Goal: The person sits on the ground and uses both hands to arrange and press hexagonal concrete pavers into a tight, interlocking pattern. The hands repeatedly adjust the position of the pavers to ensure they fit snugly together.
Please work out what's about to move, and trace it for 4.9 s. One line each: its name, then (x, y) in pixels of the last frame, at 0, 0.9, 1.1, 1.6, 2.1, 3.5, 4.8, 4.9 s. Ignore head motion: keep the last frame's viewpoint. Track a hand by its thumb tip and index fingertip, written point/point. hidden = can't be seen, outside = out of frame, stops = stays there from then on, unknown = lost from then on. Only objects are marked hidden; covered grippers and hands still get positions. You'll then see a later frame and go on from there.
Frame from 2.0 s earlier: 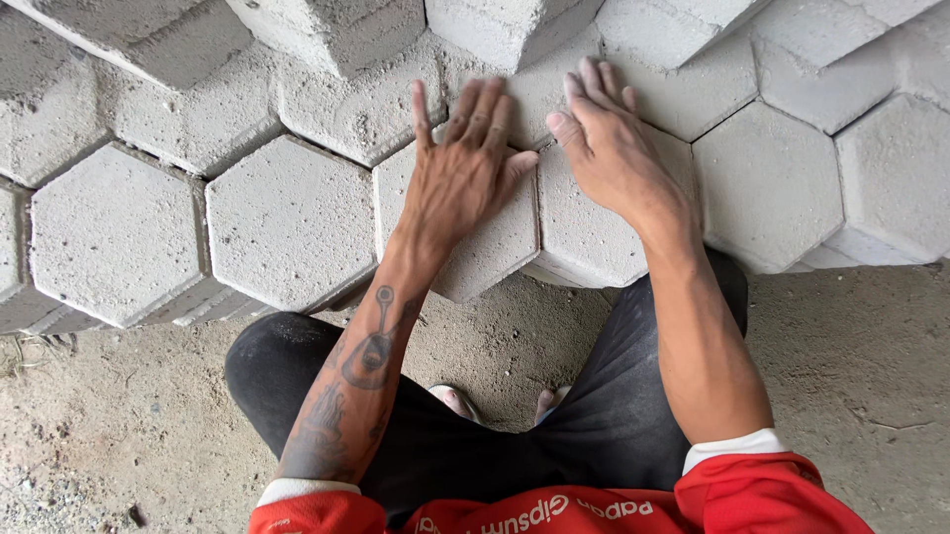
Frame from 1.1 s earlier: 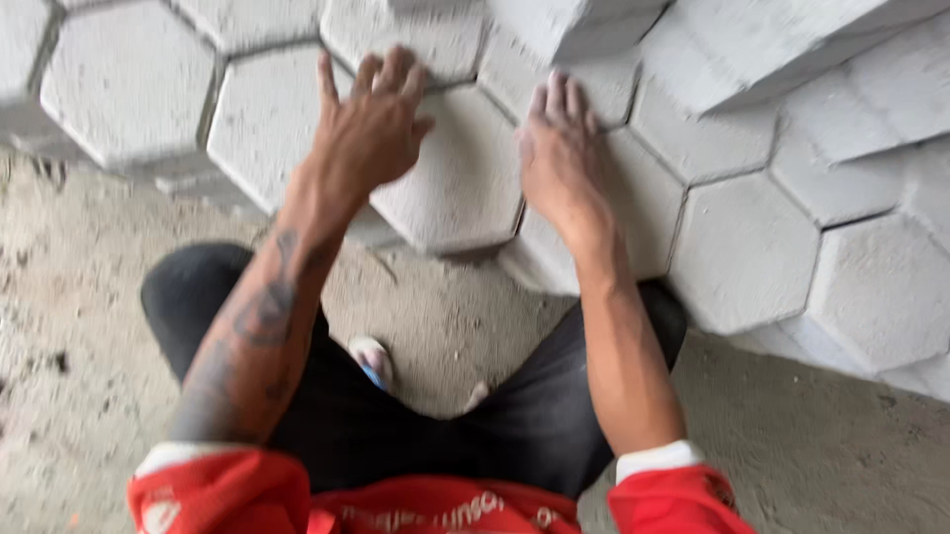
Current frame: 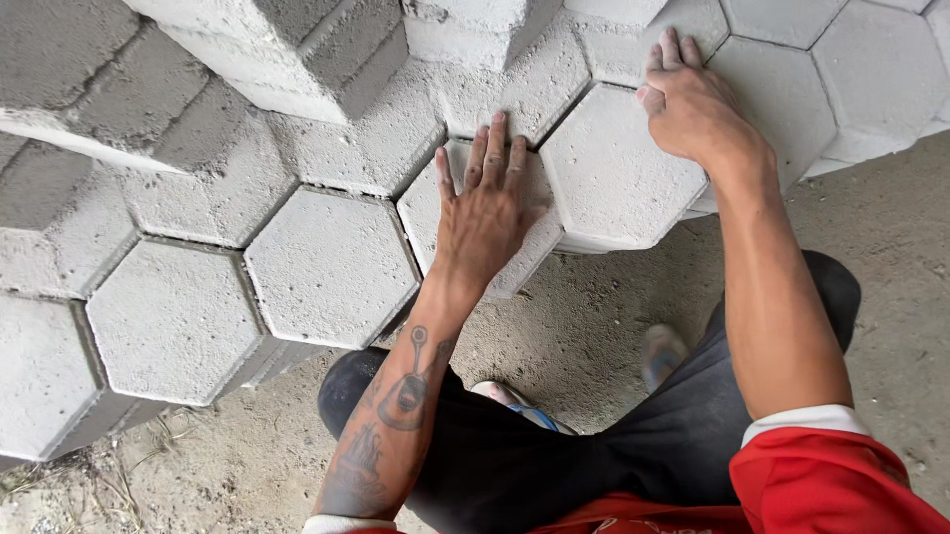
left hand: (545, 209)/(519, 134) (542, 142)/(540, 88) (537, 140)/(536, 88) stops
right hand: (647, 91)/(651, 54) (535, 59)/(571, 10) (589, 37)/outside (606, 35)/outside (585, 49)/(569, 7) (582, 58)/(568, 16) (591, 47)/(548, 45) (597, 44)/(567, 14)

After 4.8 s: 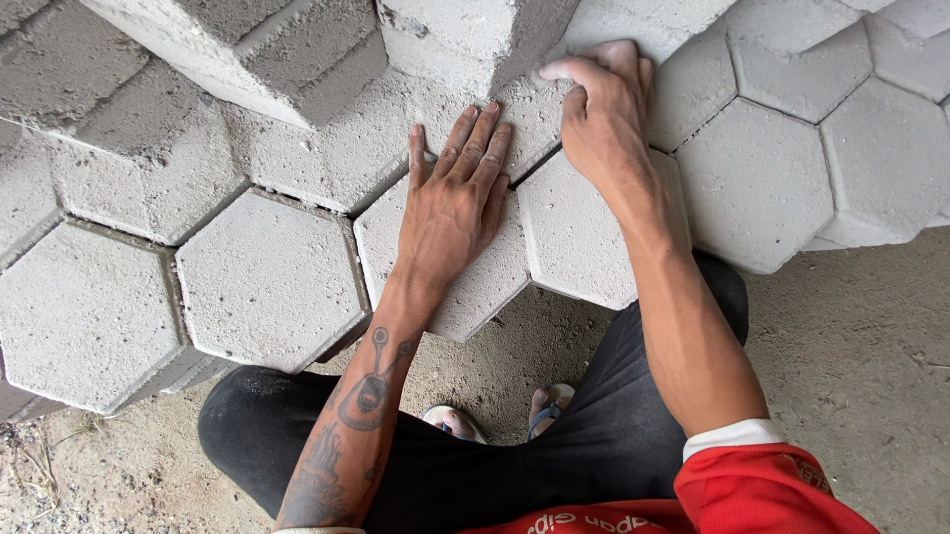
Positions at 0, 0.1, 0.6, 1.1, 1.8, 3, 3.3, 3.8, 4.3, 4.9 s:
left hand: (504, 180)/(509, 125) (504, 181)/(509, 125) (500, 172)/(505, 123) (481, 173)/(482, 119) (490, 167)/(489, 122) (489, 171)/(491, 125) (489, 172)/(491, 124) (489, 172)/(488, 122) (480, 165)/(485, 124) (464, 160)/(459, 114)
right hand: (584, 89)/(537, 79) (590, 88)/(562, 49) (559, 117)/(531, 78) (552, 102)/(560, 55) (611, 82)/(589, 62) (622, 117)/(590, 75) (574, 141)/(585, 79) (575, 106)/(575, 55) (521, 130)/(542, 52) (498, 166)/(512, 80)

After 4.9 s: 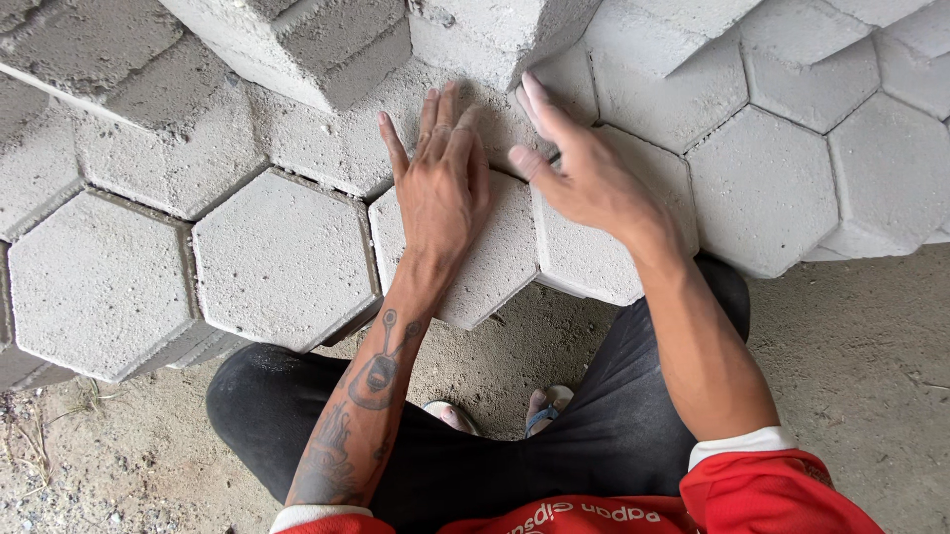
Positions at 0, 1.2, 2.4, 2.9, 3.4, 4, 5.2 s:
left hand: (478, 149)/(476, 104) (445, 139)/(440, 100) (431, 155)/(436, 101) (425, 154)/(435, 100) (429, 152)/(435, 102) (429, 155)/(436, 102) (422, 160)/(437, 102)
right hand: (513, 154)/(530, 73) (541, 113)/(559, 68) (473, 207)/(490, 119) (491, 216)/(527, 118) (498, 215)/(526, 121) (474, 245)/(490, 142) (512, 155)/(517, 101)

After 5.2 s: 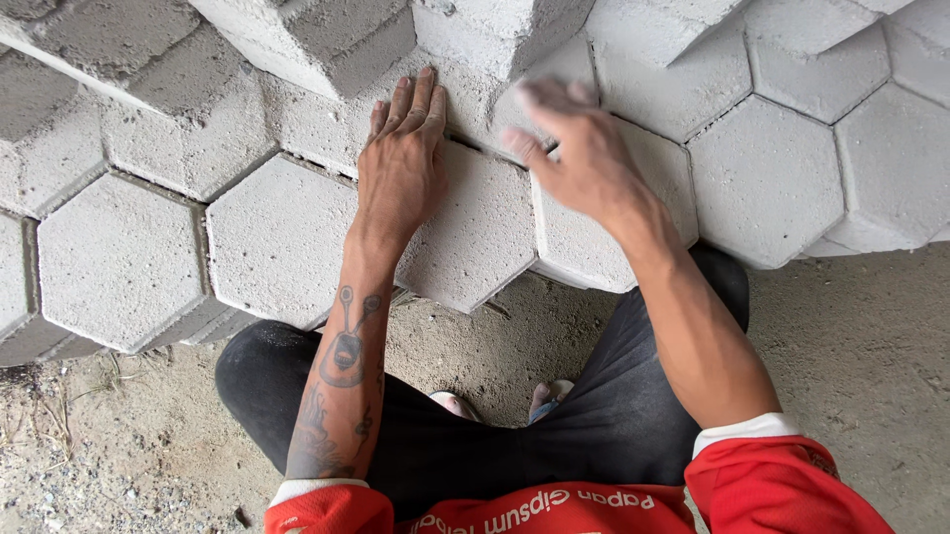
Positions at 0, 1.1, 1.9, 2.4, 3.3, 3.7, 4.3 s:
left hand: (425, 144)/(440, 87) (514, 144)/(486, 82) (458, 124)/(438, 84) (463, 138)/(413, 90) (410, 183)/(371, 123) (364, 214)/(337, 141) (314, 199)/(296, 134)
right hand: (509, 136)/(516, 85) (565, 110)/(564, 88) (497, 150)/(510, 95) (508, 187)/(489, 144) (449, 175)/(477, 121) (393, 144)/(438, 105) (306, 149)/(311, 111)

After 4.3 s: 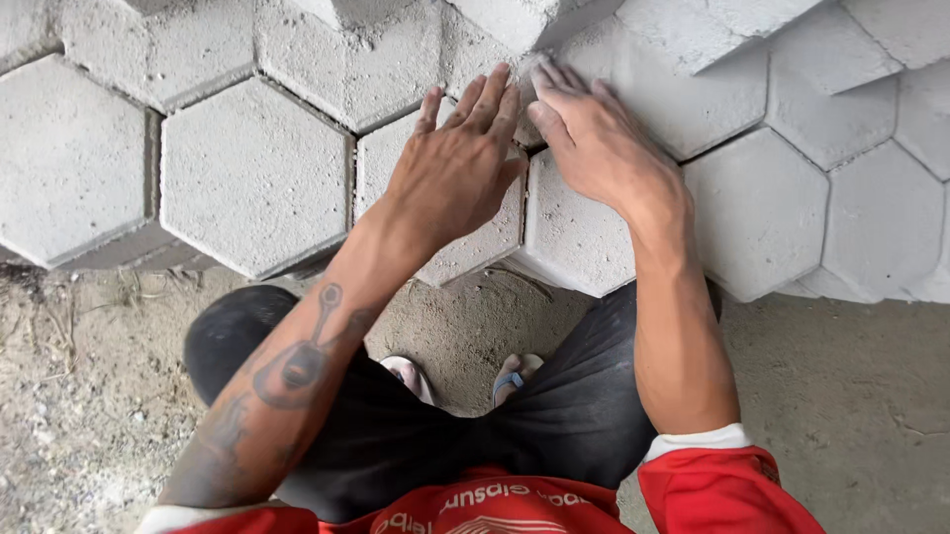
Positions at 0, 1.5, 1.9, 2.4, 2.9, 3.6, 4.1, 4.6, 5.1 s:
left hand: (521, 161)/(517, 87) (509, 128)/(501, 70) (515, 133)/(476, 47) (455, 128)/(474, 63) (386, 117)/(413, 42) (392, 130)/(416, 56) (392, 129)/(418, 57) (396, 127)/(420, 57) (454, 131)/(494, 80)
right hand: (538, 108)/(534, 66) (557, 111)/(554, 60) (571, 90)/(597, 39) (509, 134)/(523, 64) (469, 163)/(466, 94) (470, 156)/(482, 129) (498, 183)/(506, 148) (511, 149)/(528, 97) (525, 154)/(519, 128)

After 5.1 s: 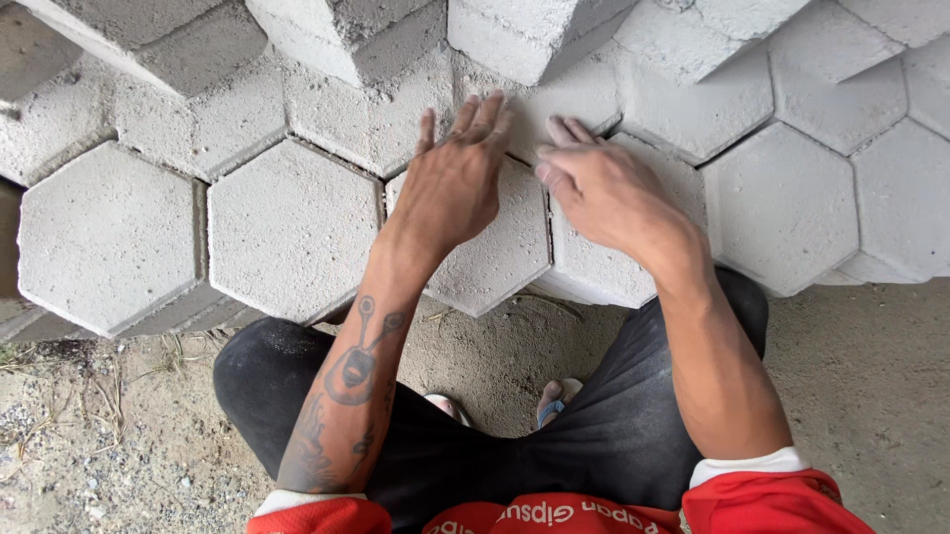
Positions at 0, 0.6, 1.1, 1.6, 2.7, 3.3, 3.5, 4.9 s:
left hand: (477, 162)/(510, 111) (480, 129)/(433, 72) (426, 147)/(425, 91) (442, 142)/(435, 89) (404, 166)/(403, 103) (409, 200)/(432, 147) (390, 204)/(379, 142) (382, 179)/(369, 114)
right hand: (548, 174)/(537, 151) (531, 146)/(572, 95) (486, 186)/(473, 149) (517, 175)/(533, 121) (474, 141)/(505, 106) (472, 134)/(514, 107) (452, 127)/(502, 97) (447, 75)/(434, 34)

